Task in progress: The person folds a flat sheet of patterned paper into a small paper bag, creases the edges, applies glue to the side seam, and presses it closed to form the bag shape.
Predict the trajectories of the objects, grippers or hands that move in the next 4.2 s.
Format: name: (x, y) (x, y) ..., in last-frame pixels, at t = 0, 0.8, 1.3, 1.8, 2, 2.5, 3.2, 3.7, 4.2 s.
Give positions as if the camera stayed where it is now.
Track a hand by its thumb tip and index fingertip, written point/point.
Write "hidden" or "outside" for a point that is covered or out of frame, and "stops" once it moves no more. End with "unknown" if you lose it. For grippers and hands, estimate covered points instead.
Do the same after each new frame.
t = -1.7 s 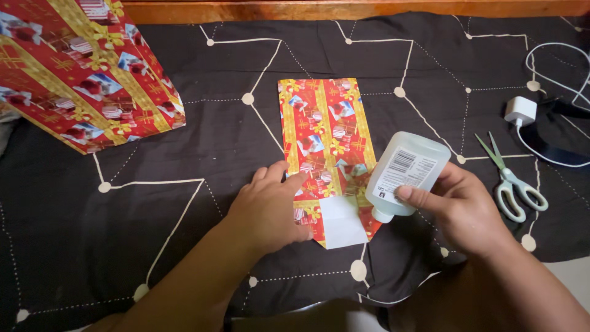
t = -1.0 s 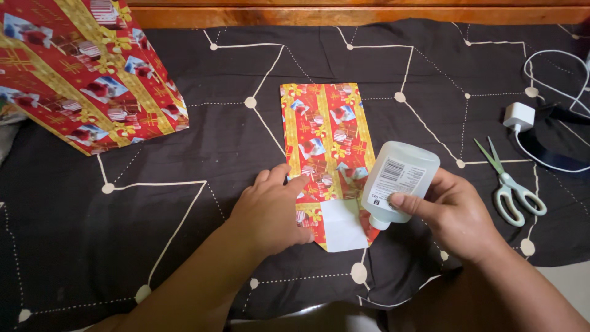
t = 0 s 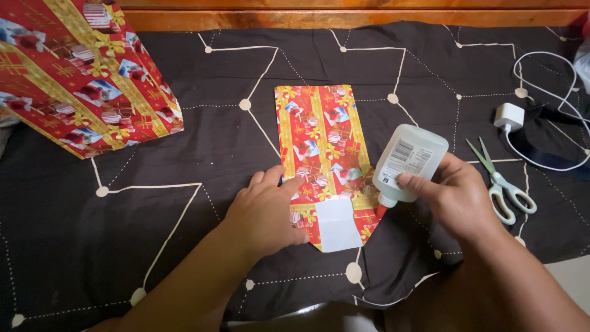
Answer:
glue bottle with orange tip: (408, 166) (352, 195) (364, 193) (382, 186) (381, 169) (325, 174) (325, 180) (335, 185) (433, 135)
right hand: (404, 179)/(401, 162) (352, 211)/(345, 188) (364, 207)/(357, 188) (382, 200)/(377, 178) (378, 189)/(379, 168) (324, 190)/(321, 172) (325, 197)/(318, 176) (335, 201)/(329, 179) (438, 135)/(440, 137)

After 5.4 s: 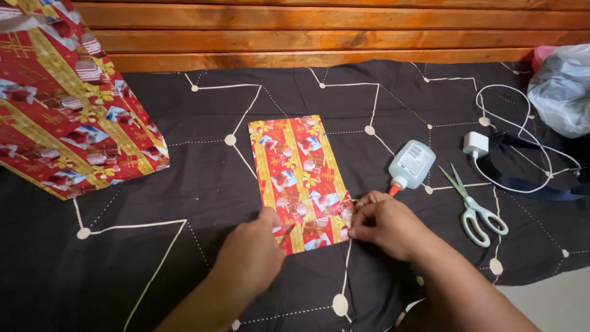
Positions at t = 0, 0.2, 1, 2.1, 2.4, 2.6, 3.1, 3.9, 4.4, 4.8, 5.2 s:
small red and gold patterned paper bag: (297, 183) (297, 178) (298, 174) (297, 173) (298, 170) (298, 167) (296, 167) (286, 164) (285, 167) (289, 169) (296, 170)
left hand: (277, 248)/(273, 226) (269, 233)/(266, 214) (270, 232)/(261, 214) (337, 285)/(318, 226) (337, 288)/(316, 217) (332, 294)/(311, 216) (310, 269)/(273, 202) (310, 263)/(278, 203) (285, 248)/(243, 194) (251, 194)/(214, 172) (266, 199)/(262, 196)
right hand: (352, 236)/(355, 233) (346, 231)/(350, 229) (339, 225)/(351, 227) (337, 218)/(353, 214) (288, 264)/(298, 207) (296, 264)/(312, 205) (304, 261)/(327, 203) (284, 281)/(294, 210) (289, 272)/(309, 203) (325, 213)/(357, 173) (326, 205)/(349, 168)

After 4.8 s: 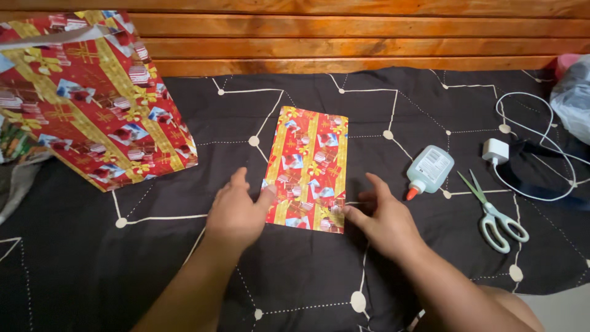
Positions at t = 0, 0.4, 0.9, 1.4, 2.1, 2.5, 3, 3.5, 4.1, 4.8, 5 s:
small red and gold patterned paper bag: (308, 169) (314, 170) (314, 165) (309, 162) (308, 162) (329, 190) (352, 153) (338, 167) (293, 163) (311, 175) (303, 173)
left hand: (273, 191)/(237, 170) (285, 197)/(281, 194) (304, 188)/(300, 173) (300, 183)/(294, 167) (294, 184)/(290, 168) (295, 210)/(312, 190) (276, 174)/(258, 182) (284, 181)/(276, 151) (288, 183)/(257, 155) (315, 225)/(291, 167) (314, 208)/(290, 171)
right hand: (343, 212)/(374, 173) (344, 203)/(366, 169) (358, 172)/(367, 153) (360, 179)/(362, 142) (375, 172)/(369, 146) (378, 161)/(373, 166) (386, 156)/(395, 131) (392, 161)/(392, 150) (351, 192)/(375, 155) (365, 175)/(379, 150) (362, 173)/(378, 144)

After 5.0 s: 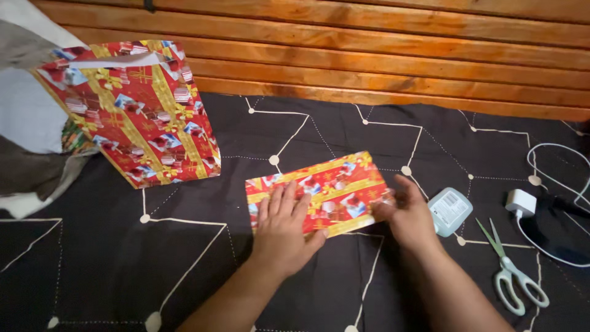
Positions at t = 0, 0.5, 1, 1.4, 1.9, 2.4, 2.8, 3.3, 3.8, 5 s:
small red and gold patterned paper bag: (319, 196) (298, 202) (301, 209) (293, 215) (299, 229) (373, 201) (388, 223) (316, 193) (316, 200) (304, 198)
left hand: (324, 232)/(306, 194) (375, 178)/(323, 165) (350, 163)/(323, 154) (340, 172)/(306, 148) (337, 195)/(328, 153) (448, 281)/(473, 238) (330, 203)/(292, 136) (249, 188)/(240, 163) (237, 182)/(239, 189) (248, 169)/(253, 170)
right hand: (377, 204)/(396, 178) (355, 218)/(374, 180) (349, 221)/(372, 182) (338, 231)/(360, 190) (357, 219)/(357, 206) (393, 196)/(360, 196) (427, 185)/(379, 181) (425, 182)/(363, 183) (383, 201)/(368, 197) (329, 251)/(331, 237)

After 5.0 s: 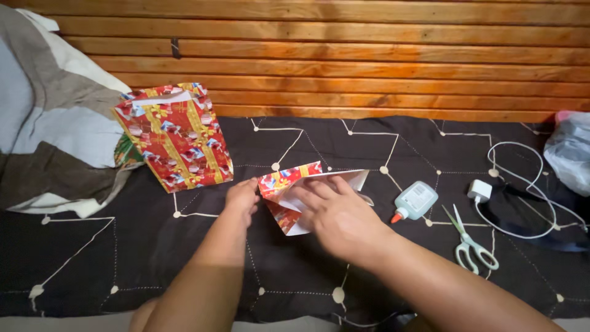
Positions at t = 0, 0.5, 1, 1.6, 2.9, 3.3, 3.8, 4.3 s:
small red and gold patterned paper bag: (300, 196) (295, 194) (291, 186) (298, 192) (301, 216) (300, 216) (300, 214) (290, 212)
left hand: (256, 178)/(260, 180) (260, 178)/(260, 185) (249, 172)/(251, 178) (256, 183)/(264, 188) (269, 178)/(277, 179) (268, 181)/(275, 178) (263, 179)/(273, 180) (248, 180)/(259, 180)
right hand: (312, 223)/(315, 216) (314, 224)/(304, 206) (323, 223)/(309, 212) (324, 216)/(314, 207) (321, 190)/(294, 175) (323, 190)/(294, 174) (327, 188)/(294, 175) (310, 212)/(302, 191)

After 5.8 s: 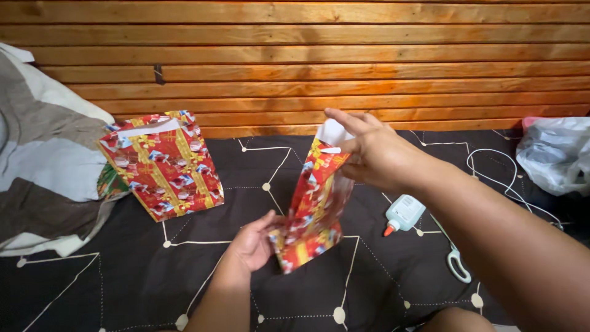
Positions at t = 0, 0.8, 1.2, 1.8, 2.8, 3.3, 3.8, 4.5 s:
small red and gold patterned paper bag: (315, 201) (305, 182) (303, 176) (330, 185) (317, 193) (339, 229) (345, 236) (359, 244)
left hand: (270, 208)/(291, 217) (270, 225)/(269, 213) (252, 213)/(253, 205) (304, 239)/(299, 226) (260, 215)/(254, 205) (317, 232)/(297, 182) (311, 221)/(315, 183) (319, 211)/(326, 172)
right hand: (347, 174)/(327, 159) (349, 185)/(339, 177) (344, 184)/(335, 175) (362, 184)/(355, 177) (351, 219)/(345, 213) (377, 263)/(365, 252) (419, 203)/(411, 171) (338, 218)/(329, 211)

